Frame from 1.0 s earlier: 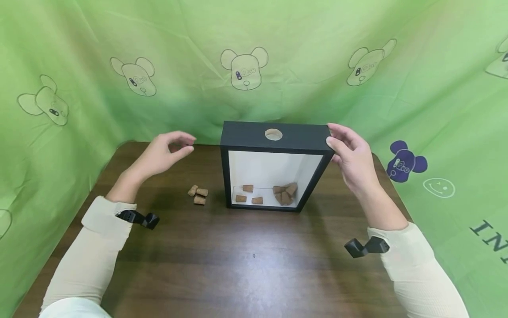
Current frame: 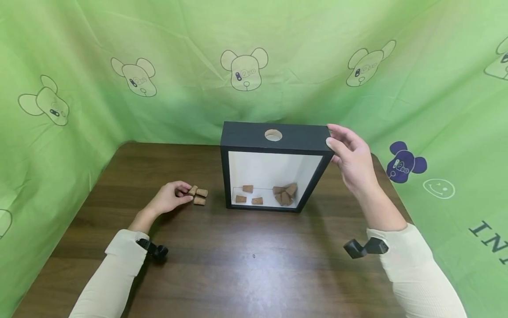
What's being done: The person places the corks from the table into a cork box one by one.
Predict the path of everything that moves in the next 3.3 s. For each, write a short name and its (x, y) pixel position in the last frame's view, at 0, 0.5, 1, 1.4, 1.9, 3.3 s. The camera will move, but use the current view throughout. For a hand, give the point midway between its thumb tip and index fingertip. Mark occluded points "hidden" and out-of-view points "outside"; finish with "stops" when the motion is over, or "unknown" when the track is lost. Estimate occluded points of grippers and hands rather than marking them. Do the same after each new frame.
small brown cork: (193, 190) (195, 188) (191, 186) (184, 175) (184, 149) (256, 113)
left hand: (204, 193) (208, 189) (205, 185) (200, 173) (200, 148) (272, 115)

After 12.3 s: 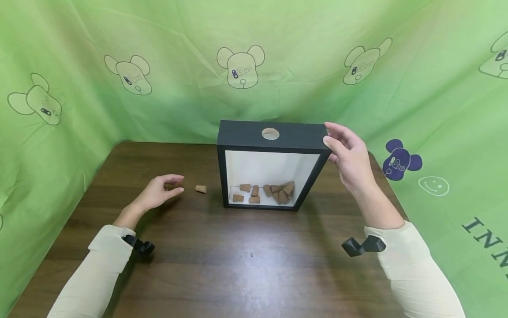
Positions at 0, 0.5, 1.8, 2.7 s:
small brown cork: (201, 188) (201, 188) (194, 159) (220, 108)
left hand: (197, 183) (213, 186) (214, 158) (241, 109)

